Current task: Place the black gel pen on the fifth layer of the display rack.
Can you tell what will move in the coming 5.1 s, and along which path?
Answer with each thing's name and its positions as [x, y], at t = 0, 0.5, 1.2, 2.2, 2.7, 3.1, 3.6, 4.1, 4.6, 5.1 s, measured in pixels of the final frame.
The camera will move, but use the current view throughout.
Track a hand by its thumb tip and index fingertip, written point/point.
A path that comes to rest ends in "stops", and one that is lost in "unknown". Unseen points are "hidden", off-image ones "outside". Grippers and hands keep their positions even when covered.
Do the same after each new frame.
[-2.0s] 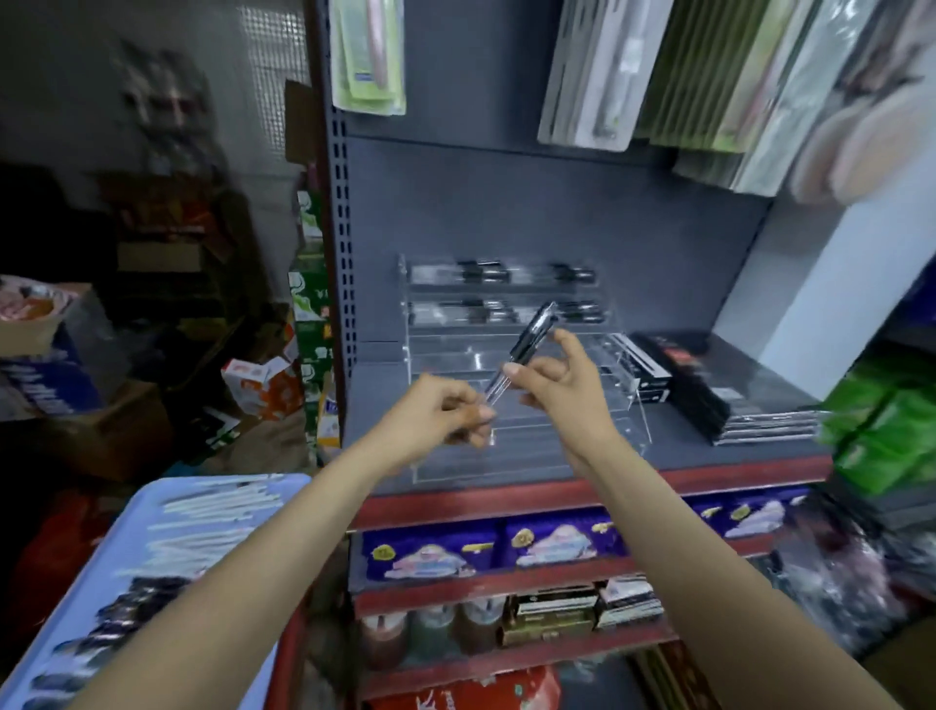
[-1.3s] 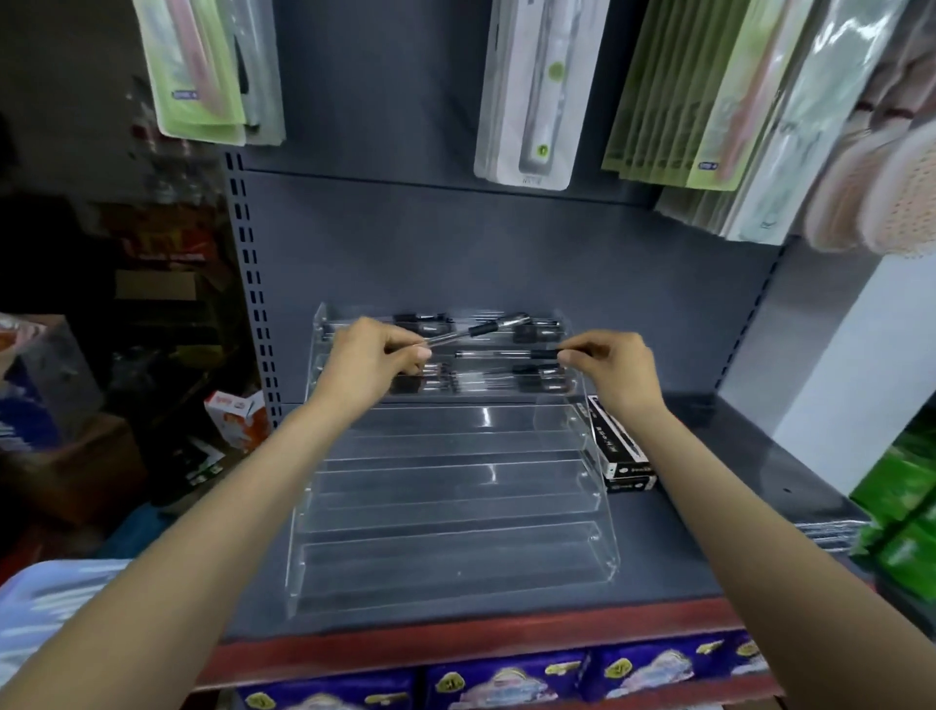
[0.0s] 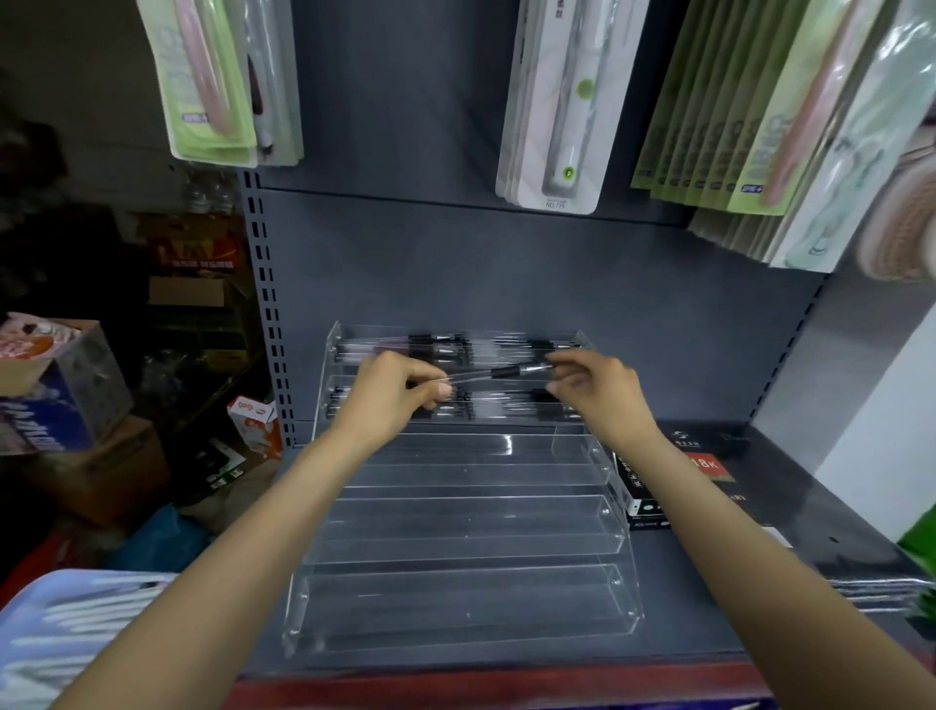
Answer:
black gel pen: [494, 373] [422, 433] [383, 456] [396, 457] stops
black gel pen: hidden hidden hidden hidden hidden hidden outside outside [263, 500] [407, 442]
black gel pen: hidden hidden hidden hidden hidden hidden hidden outside [255, 500] [312, 417]
left hand: [447, 384]/[448, 379] [344, 429]/[319, 390] [325, 459]/[314, 433] outside outside outside outside outside [239, 528]/[236, 548] [305, 425]/[310, 440]
right hand: [551, 380]/[548, 353] [487, 427]/[481, 420] [440, 451]/[432, 446] outside/[2, 680] outside outside outside outside [278, 498]/[271, 477] [472, 428]/[466, 422]

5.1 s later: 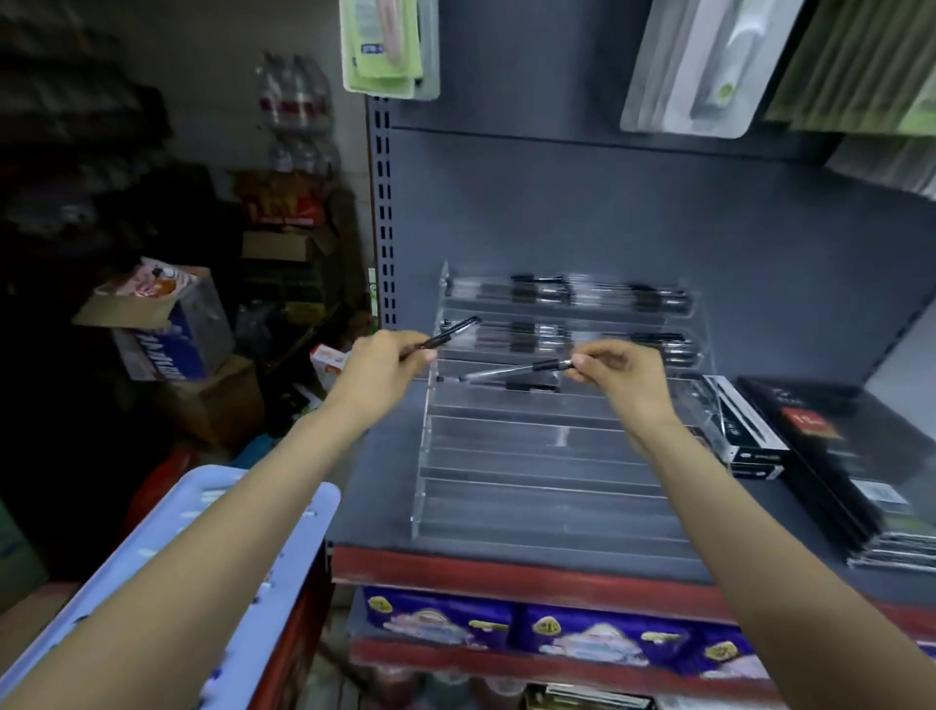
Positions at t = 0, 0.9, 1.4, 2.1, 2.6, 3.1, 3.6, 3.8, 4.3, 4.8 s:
black gel pen: [436, 340] [495, 363] [504, 383] [493, 387] hidden hidden hidden hidden hidden hidden
left hand: [430, 346]/[434, 360] [469, 363]/[477, 354] [442, 382]/[430, 345] [438, 380]/[434, 350] [240, 489]/[253, 474] [33, 703]/[83, 655] [44, 701]/[82, 669] [38, 706]/[80, 659] outside/[73, 667] outside/[72, 662]
right hand: [577, 361]/[571, 356] [541, 371]/[536, 347] [562, 375]/[559, 371] [539, 388]/[537, 385] [318, 477]/[310, 469] [141, 686]/[152, 674] [165, 683]/[165, 677] [153, 687]/[173, 664] [143, 683]/[170, 657] [139, 683]/[160, 662]

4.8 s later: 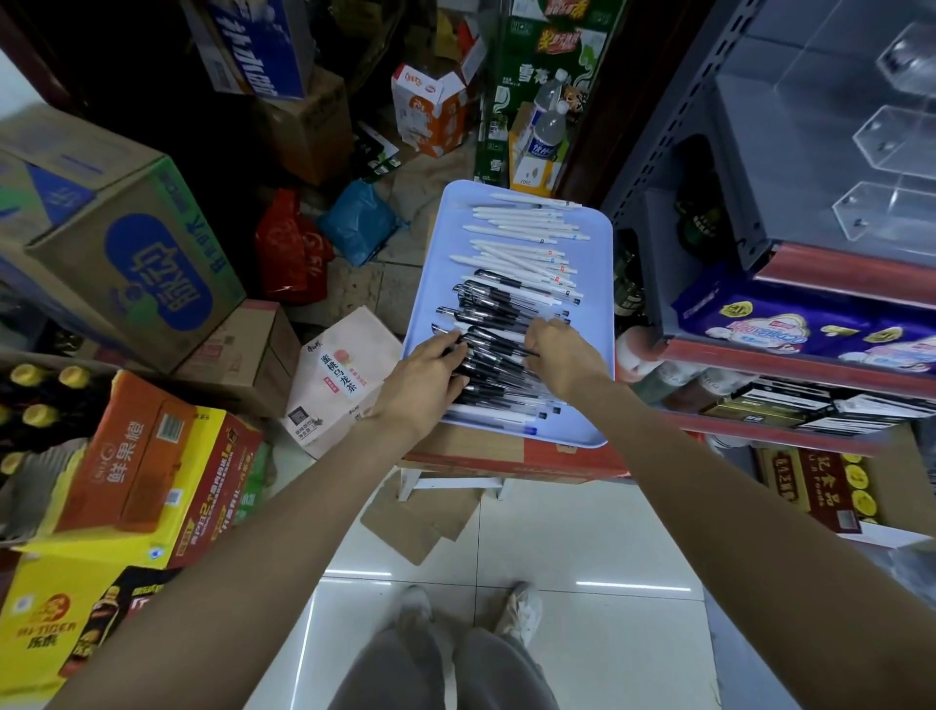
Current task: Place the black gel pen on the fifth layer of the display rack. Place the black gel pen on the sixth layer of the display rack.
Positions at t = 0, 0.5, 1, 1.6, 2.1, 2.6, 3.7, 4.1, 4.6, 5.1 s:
black gel pen: hidden [501, 341] [792, 211] outside outside outside hidden hidden hidden hidden
black gel pen: hidden [498, 347] [758, 212] outside outside outside outside hidden hidden hidden
left hand: [462, 368]/[464, 335] [474, 352]/[468, 326] [778, 190]/[740, 209] outside outside outside outside [904, 95]/[917, 60] [497, 298]/[505, 286] [476, 289]/[483, 279]
right hand: [531, 353]/[534, 342] [534, 347]/[536, 346] [767, 213]/[792, 208] outside outside outside outside outside [594, 303]/[581, 283] [552, 295]/[549, 288]

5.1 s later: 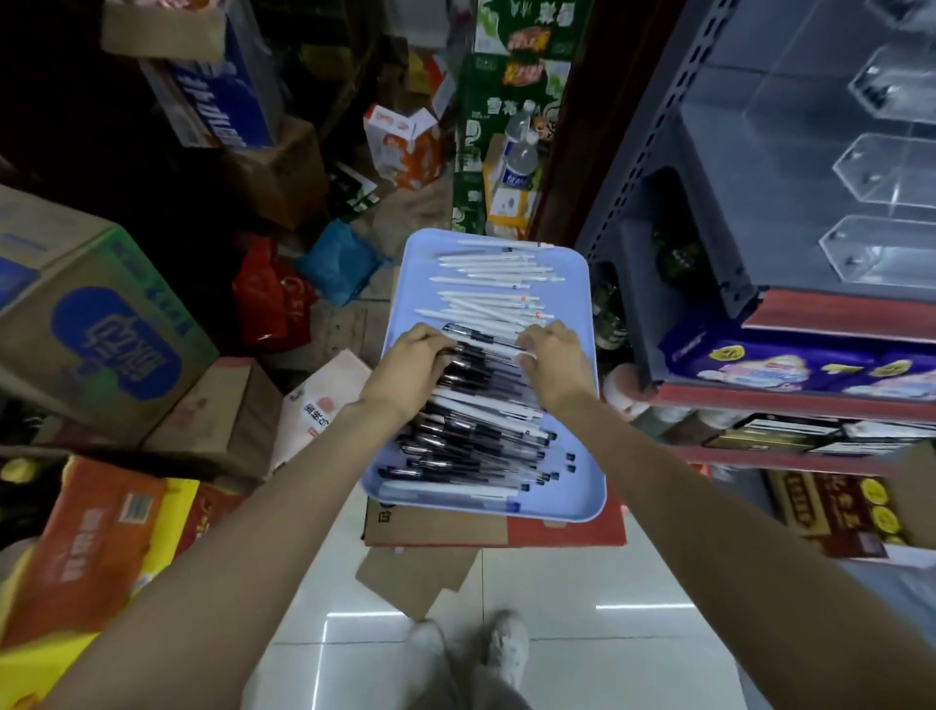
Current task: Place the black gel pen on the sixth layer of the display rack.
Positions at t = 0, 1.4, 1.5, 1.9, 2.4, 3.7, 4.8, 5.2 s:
black gel pen: [486, 341] [640, 235] [751, 183] outside outside hidden hidden hidden
black gel pen: hidden [627, 234] [738, 186] outside outside outside hidden hidden
left hand: [443, 351]/[452, 338] [652, 214]/[620, 250] [771, 177]/[749, 213] outside outside [930, 83]/[898, 34] [792, 172]/[775, 160] [460, 343]/[464, 335]
right hand: [527, 350]/[525, 340] [648, 266]/[661, 242] [797, 192]/[818, 151] outside outside outside [894, 136]/[856, 131] [555, 343]/[536, 333]

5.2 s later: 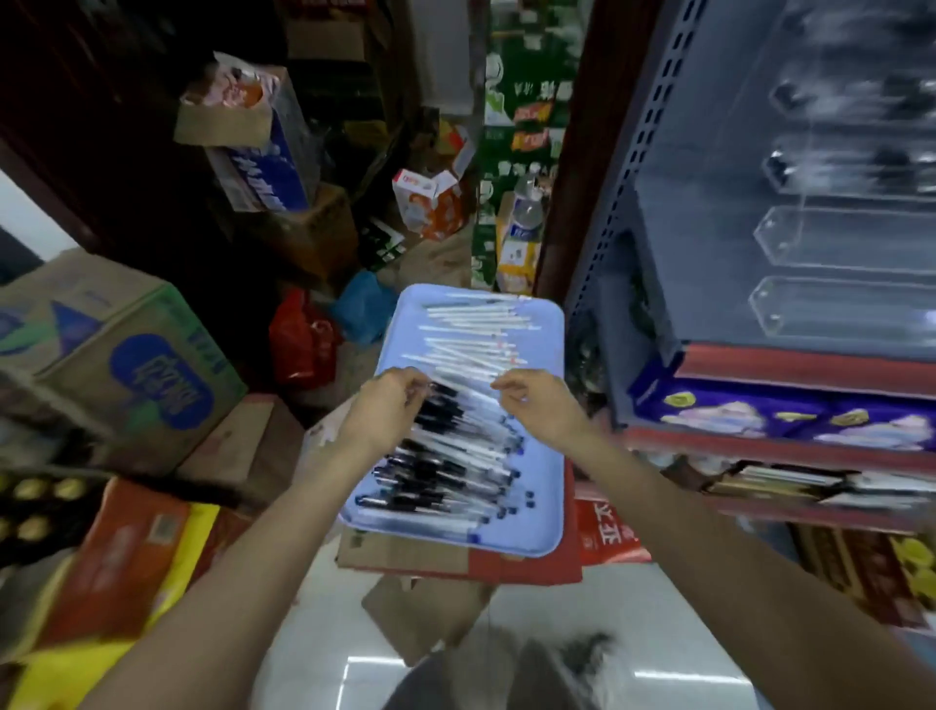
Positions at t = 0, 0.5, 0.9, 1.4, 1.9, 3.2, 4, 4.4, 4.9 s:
black gel pen: hidden hidden [445, 411] [513, 331] [912, 180] outside hidden hidden hidden
black gel pen: hidden hidden [431, 412] [502, 324] outside outside outside outside outside
left hand: [420, 390]/[427, 383] [404, 413]/[420, 394] [408, 408]/[419, 392] [516, 309]/[498, 337] [872, 200]/[849, 209] [923, 141]/[924, 131] outside outside outside
right hand: [505, 391]/[492, 382] [484, 425]/[489, 430] [482, 420]/[481, 420] [513, 356]/[514, 360] [926, 172]/[909, 158] outside outside outside outside

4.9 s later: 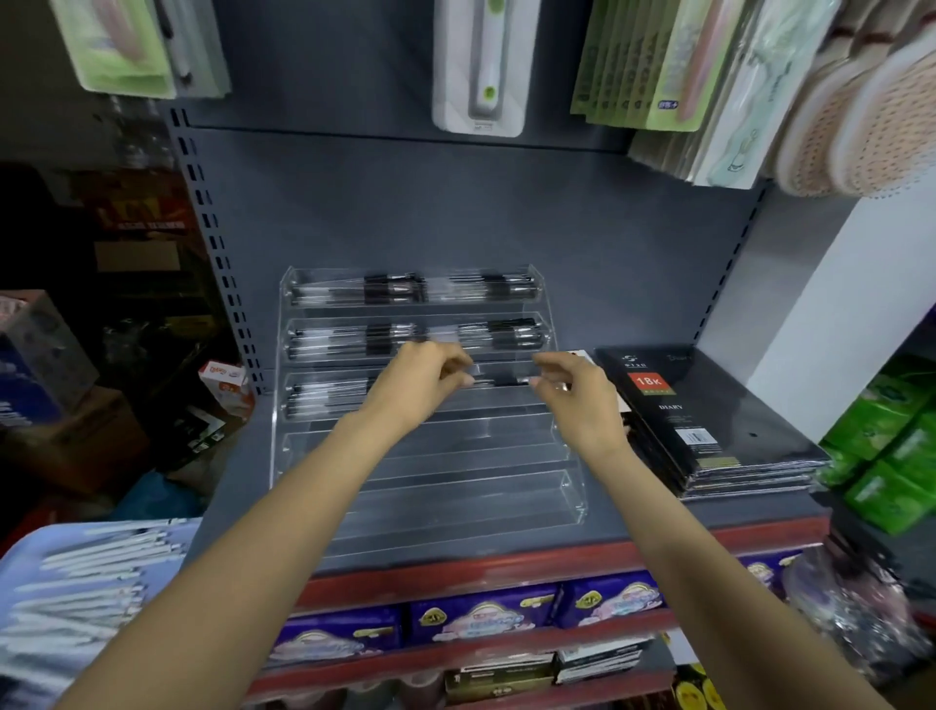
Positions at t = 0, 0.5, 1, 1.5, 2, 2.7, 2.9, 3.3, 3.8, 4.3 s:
black gel pen: [490, 381] [396, 407] hidden hidden hidden hidden hidden hidden hidden hidden
bunch of black gel pens: hidden hidden hidden outside outside outside [111, 553] [426, 378] [494, 370] [496, 374]
left hand: [469, 378]/[470, 362] [43, 544]/[55, 535] outside outside outside outside [119, 540]/[105, 555] [427, 396]/[434, 400] [491, 378]/[490, 365] [493, 390]/[488, 367]
right hand: [535, 374]/[534, 352] [149, 554]/[127, 540] outside outside outside outside [122, 618]/[129, 611] [512, 432]/[505, 422] [567, 385]/[568, 360] [559, 389]/[557, 364]

